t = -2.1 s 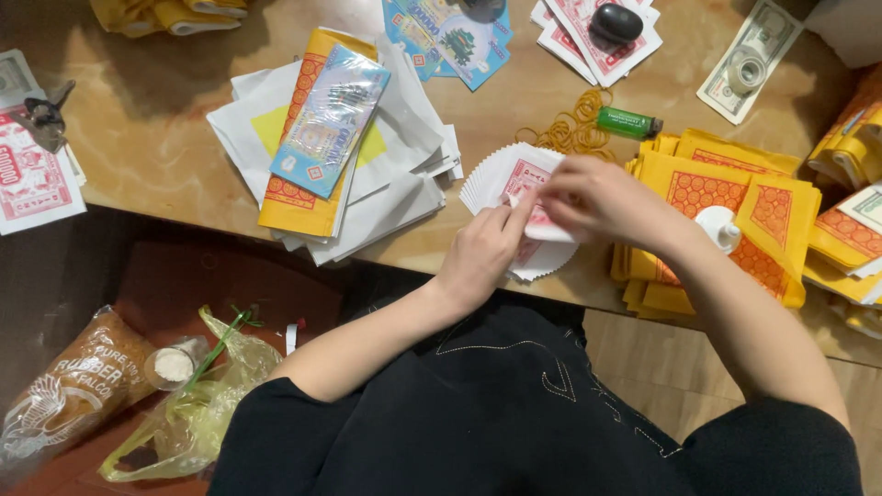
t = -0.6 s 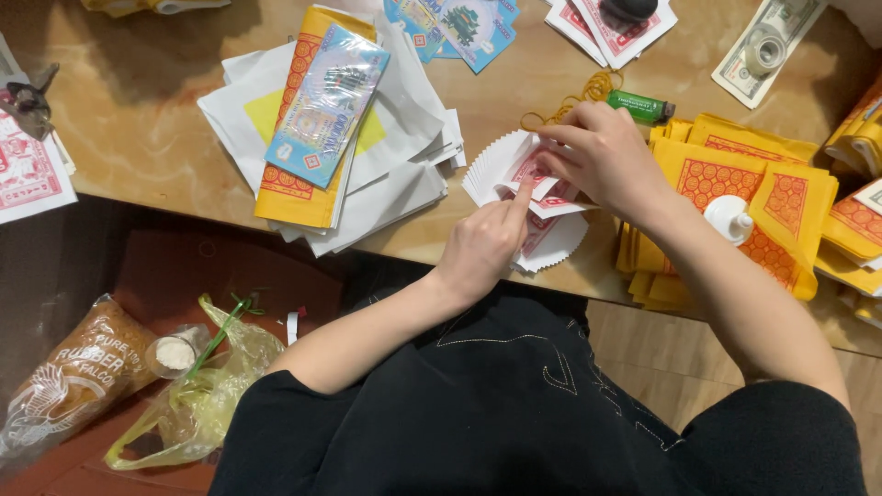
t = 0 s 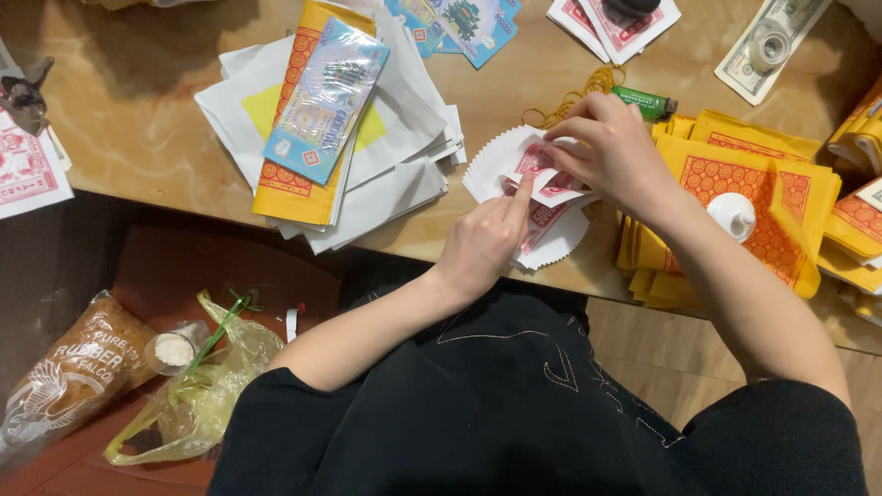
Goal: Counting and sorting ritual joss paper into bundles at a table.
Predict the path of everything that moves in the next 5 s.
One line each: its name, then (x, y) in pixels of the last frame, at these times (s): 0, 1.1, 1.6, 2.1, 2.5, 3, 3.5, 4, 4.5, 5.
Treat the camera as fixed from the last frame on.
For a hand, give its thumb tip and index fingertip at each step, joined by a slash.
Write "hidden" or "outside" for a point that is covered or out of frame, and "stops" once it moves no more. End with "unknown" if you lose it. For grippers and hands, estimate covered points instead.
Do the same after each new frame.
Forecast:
small bunch of red-and-white joss notes: (551, 176) (547, 171) (545, 170) (545, 170) (557, 179) (558, 176) (577, 129) (547, 131) (532, 92) (531, 95)
green lighter: (644, 103) (644, 103) (644, 103) (644, 103) (644, 103) (644, 103) (644, 103) (635, 89) (633, 76) (611, 82)
left hand: (520, 218)/(529, 171) (518, 218)/(526, 174) (519, 218)/(527, 174) (519, 217)/(528, 174) (525, 214)/(514, 151) (524, 198)/(523, 147) (539, 156)/(533, 123) (526, 133)/(536, 119) (513, 125)/(518, 121) (514, 131)/(516, 126)
right hand: (552, 155)/(552, 136) (547, 146)/(541, 130) (544, 151)/(545, 136) (544, 151)/(531, 126) (555, 158)/(546, 135) (581, 197)/(566, 141) (569, 138)/(576, 118) (643, 102)/(647, 83) (635, 92)/(645, 83) (608, 107)/(626, 88)

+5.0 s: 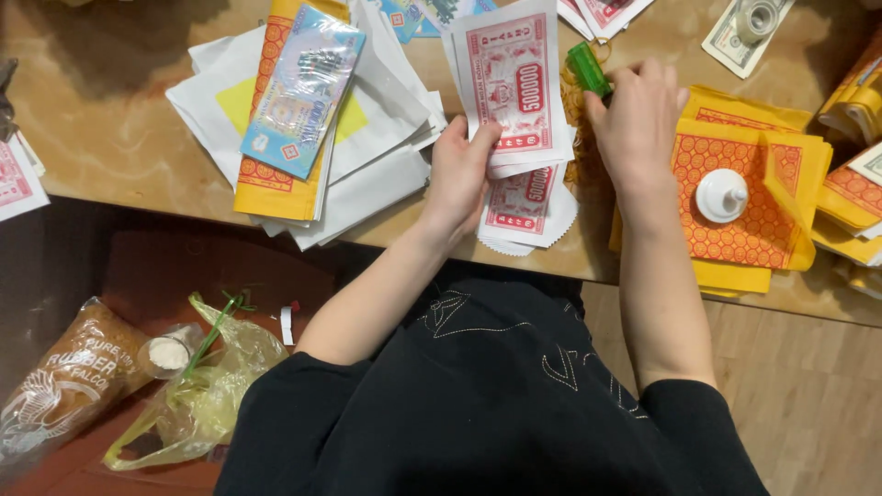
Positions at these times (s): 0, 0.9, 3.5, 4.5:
small bunch of red-and-white joss notes: (513, 85) (485, 61) (589, 25) (589, 25)
green lighter: (590, 72) (542, 173) hidden (509, 219)
left hand: (496, 124)/(498, 118) (469, 98)/(470, 86) (621, 167)/(598, 160) (500, 187)/(483, 149)
right hand: (591, 95)/(609, 75) (556, 193)/(557, 158) (605, 59)/(606, 51) (511, 244)/(500, 223)

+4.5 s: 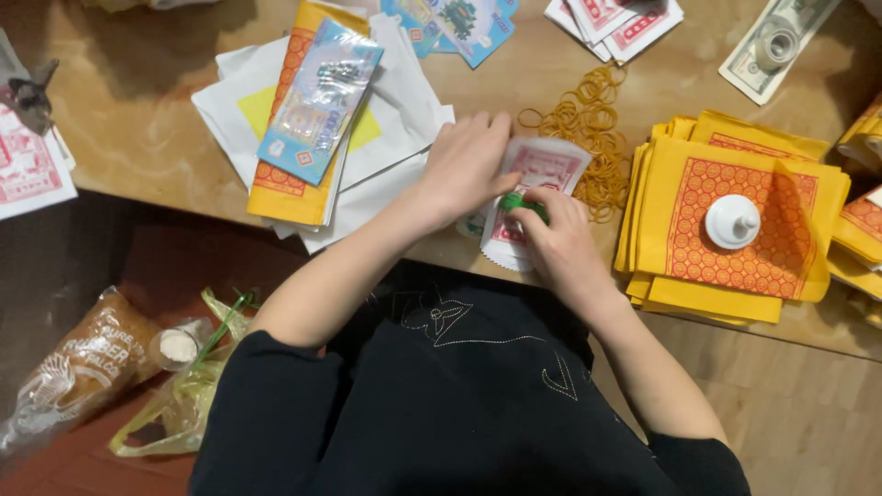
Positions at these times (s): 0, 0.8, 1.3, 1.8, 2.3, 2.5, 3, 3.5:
fanned stack of red-and-white joss notes: (535, 193) (507, 184) (606, 175) (611, 185) (603, 188) (599, 188) (607, 185) (591, 213)
green lighter: (524, 207) (583, 200) stops
left hand: (516, 176)/(501, 139) (471, 165)/(477, 141) (535, 142)/(551, 124) (538, 134)/(552, 131) (542, 143)/(553, 127) (541, 138)/(550, 129) (555, 210)/(576, 168) (545, 231)/(560, 211)
right hand: (525, 233)/(514, 212) (579, 197)/(603, 156) (608, 187)/(620, 164) (604, 194)/(615, 166) (594, 196)/(606, 169) (593, 196)/(607, 167) (592, 202)/(605, 170) (618, 194)/(635, 107)

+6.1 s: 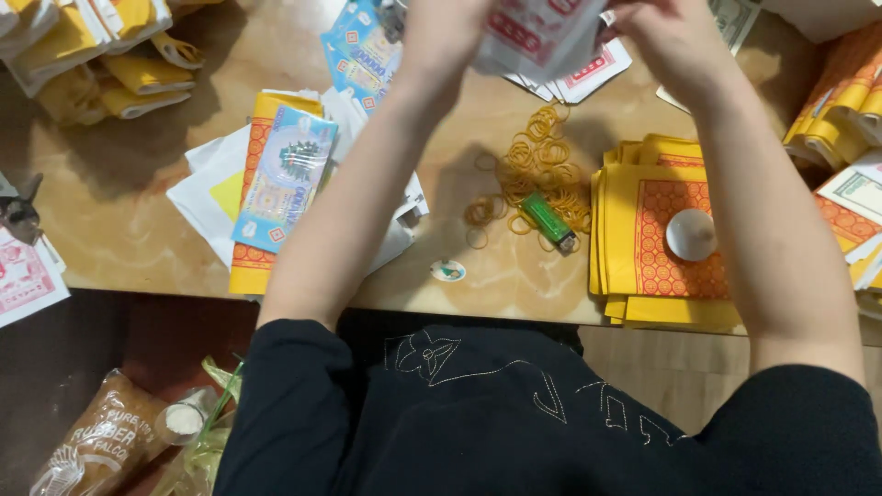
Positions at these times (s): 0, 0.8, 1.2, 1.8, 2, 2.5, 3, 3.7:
fanned stack of red-and-white joss notes: hidden (626, 137) (629, 147) (620, 158) (615, 158) (614, 159) (619, 171) (559, 220)
right hand: (600, 30)/(596, 11) (638, 135)/(629, 115) (642, 142)/(635, 112) (630, 148)/(627, 107) (627, 152)/(628, 109) (628, 153)/(628, 111) (659, 171)/(625, 128) (587, 206)/(586, 178)

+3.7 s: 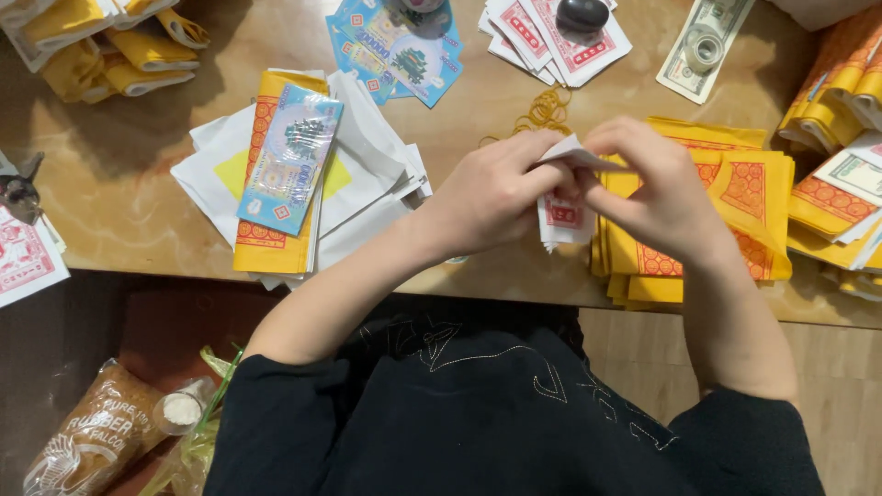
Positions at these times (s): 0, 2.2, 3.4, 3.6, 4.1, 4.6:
fanned stack of red-and-white joss notes: (566, 190) (559, 8) (690, 105) (682, 114) (656, 126) (510, 112)
left hand: (549, 200)/(557, 185) outside (649, 36)/outside (659, 60)/(681, 35) (648, 79)/(655, 45) (458, 113)/(469, 103)
right hand: (593, 179)/(593, 151) outside (697, 113)/(691, 89) (689, 119)/(685, 92) (664, 128)/(660, 101) (515, 121)/(508, 107)

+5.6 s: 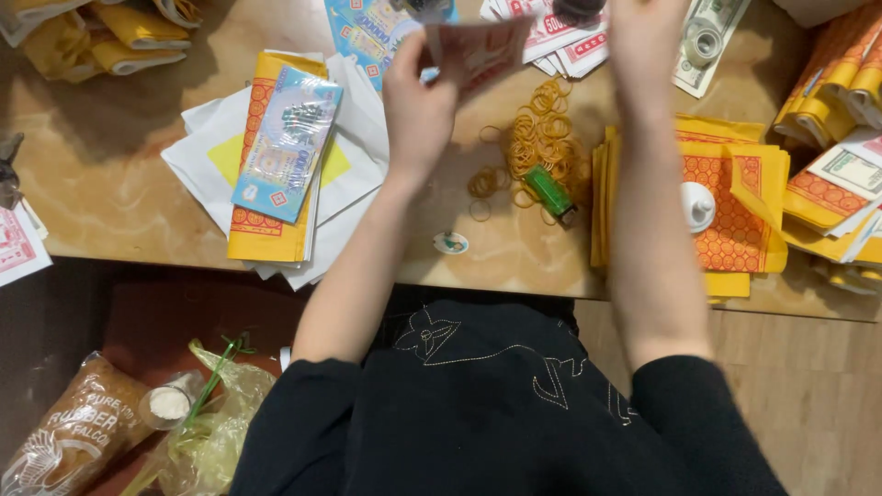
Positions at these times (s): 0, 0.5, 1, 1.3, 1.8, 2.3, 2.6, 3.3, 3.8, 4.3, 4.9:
fanned stack of red-and-white joss notes: (480, 50) (546, 19) (580, 15) (595, 6) stops
smooth black stone: (579, 7) outside outside outside outside outside outside outside outside outside hidden
white ceramic lid with knob: (695, 208) (695, 208) (695, 208) (695, 208) (708, 189) (784, 194) (867, 188) (755, 224) (727, 221) stops
yellow joss sheet with orange pattern: (703, 209) (703, 209) (703, 209) (703, 209) (703, 209) (726, 213) (743, 220) (831, 175) (693, 267) (520, 190) (520, 180)
left hand: (456, 53)/(455, 36) outside outside (604, 7)/outside (671, 181)/(673, 170) (681, 266)/(700, 234) (695, 231)/(699, 223) (750, 184)/(754, 172) (566, 270)/(589, 250) (455, 213)/(446, 173) (462, 216)/(445, 197)

